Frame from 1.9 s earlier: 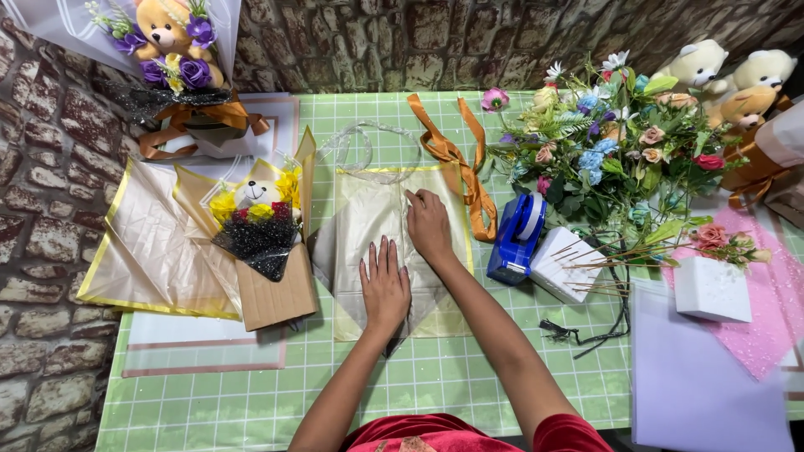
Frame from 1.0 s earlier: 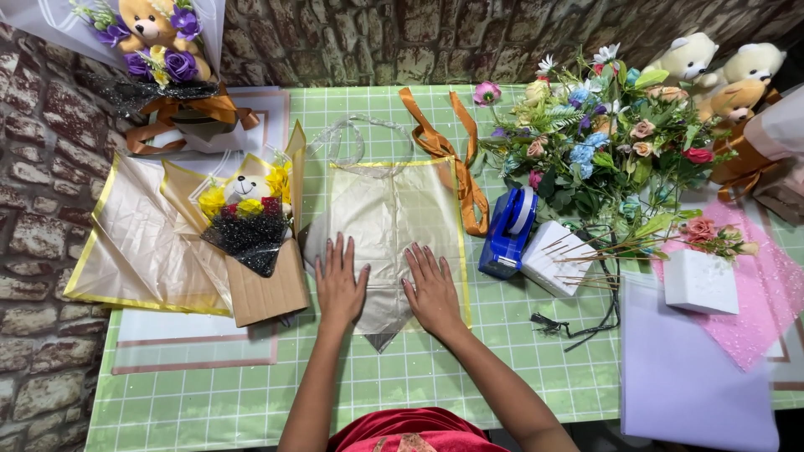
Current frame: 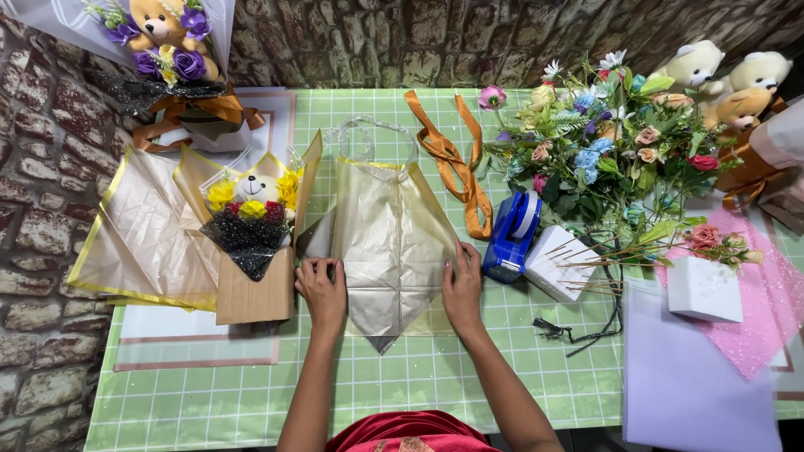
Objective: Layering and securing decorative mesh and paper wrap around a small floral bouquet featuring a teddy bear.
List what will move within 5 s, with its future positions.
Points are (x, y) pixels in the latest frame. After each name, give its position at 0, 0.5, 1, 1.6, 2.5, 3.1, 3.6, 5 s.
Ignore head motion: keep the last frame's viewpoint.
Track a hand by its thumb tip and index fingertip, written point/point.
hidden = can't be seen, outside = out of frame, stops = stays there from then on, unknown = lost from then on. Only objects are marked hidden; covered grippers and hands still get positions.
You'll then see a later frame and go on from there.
translucent gold wrapping sheet with yellow border: (397, 249) (401, 264) (414, 251) (411, 257) (398, 266) (396, 268) (410, 272) (407, 273)
left hand: (338, 265)/(334, 268) (348, 281)/(348, 285) (351, 265)/(352, 263) (366, 283)/(344, 246) (350, 268)/(367, 247) (377, 286)/(375, 261) (393, 290)/(397, 267) (395, 292)/(397, 263)
right hand: (450, 264)/(457, 239) (456, 281)/(475, 244) (455, 277)/(489, 238) (471, 272)/(472, 242) (406, 290)/(402, 265) (409, 288)/(408, 263) (397, 271)/(397, 268) (409, 261)/(407, 261)

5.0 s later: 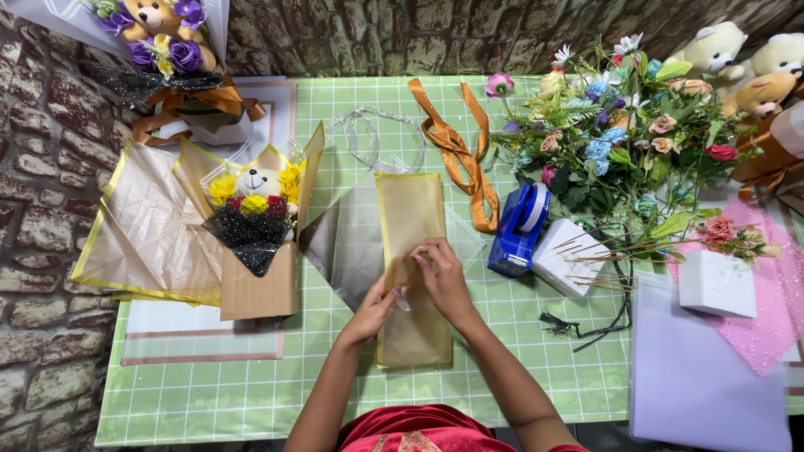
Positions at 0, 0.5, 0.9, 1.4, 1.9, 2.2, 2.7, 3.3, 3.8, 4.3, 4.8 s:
translucent gold wrapping sheet with yellow border: (413, 269) (388, 257) (389, 260) (392, 261) (393, 260) (393, 260) (393, 260) (396, 254) (421, 246) (415, 247) (391, 244)
left hand: (401, 287)/(403, 258) (376, 279)/(371, 248) (376, 282)/(372, 253) (379, 282)/(376, 251) (382, 283)/(378, 251) (380, 282)/(378, 252) (381, 281)/(376, 249) (379, 276)/(379, 251) (383, 277)/(368, 244) (381, 277)/(378, 257) (366, 275)/(356, 255)
right hand: (415, 257)/(414, 257) (482, 282)/(471, 271) (487, 296)/(474, 273) (485, 282)/(479, 261) (470, 272)/(482, 278) (468, 276)/(469, 276) (468, 278)/(477, 275) (451, 267)/(450, 252) (446, 268)/(452, 247) (419, 269)/(419, 258) (456, 251)/(457, 256)

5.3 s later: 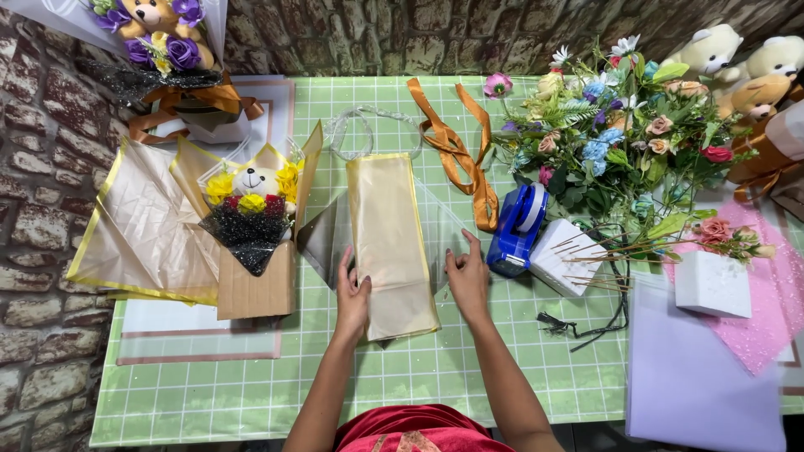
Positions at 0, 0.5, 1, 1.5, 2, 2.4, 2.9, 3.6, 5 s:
translucent gold wrapping sheet with yellow border: (392, 247) (402, 248) (402, 249) (402, 249) (402, 250) (402, 249) (402, 246) (396, 248) (407, 230)
left hand: (368, 277)/(344, 247) (379, 278)/(374, 250) (380, 278)/(380, 258) (379, 276)/(380, 258) (378, 278)/(380, 258) (378, 277)/(380, 258) (378, 275)/(380, 256) (374, 245)/(375, 240) (356, 268)/(320, 257)
right hand: (452, 254)/(464, 231) (430, 266)/(429, 250) (391, 280)/(387, 265) (373, 227)/(367, 209) (373, 187)/(363, 174) (380, 200)/(368, 185) (420, 267)/(425, 245) (433, 276)/(433, 258) (454, 248)/(455, 248)

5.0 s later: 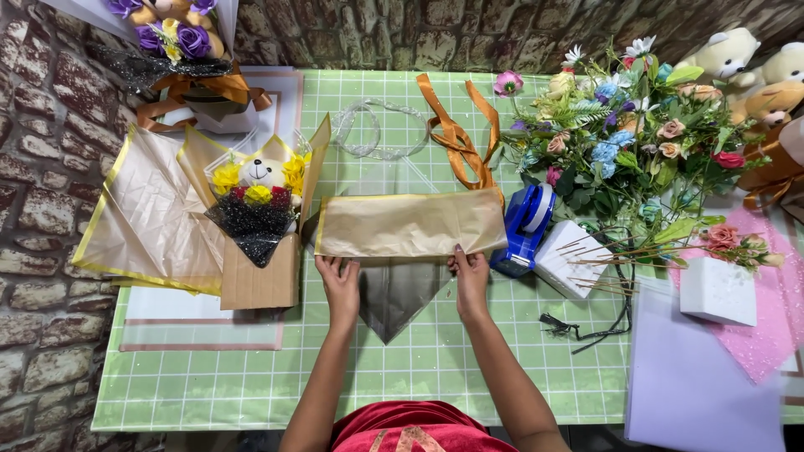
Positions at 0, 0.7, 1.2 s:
left hand: (359, 263)/(322, 251) (257, 269)/(219, 261) (274, 262)/(241, 262)

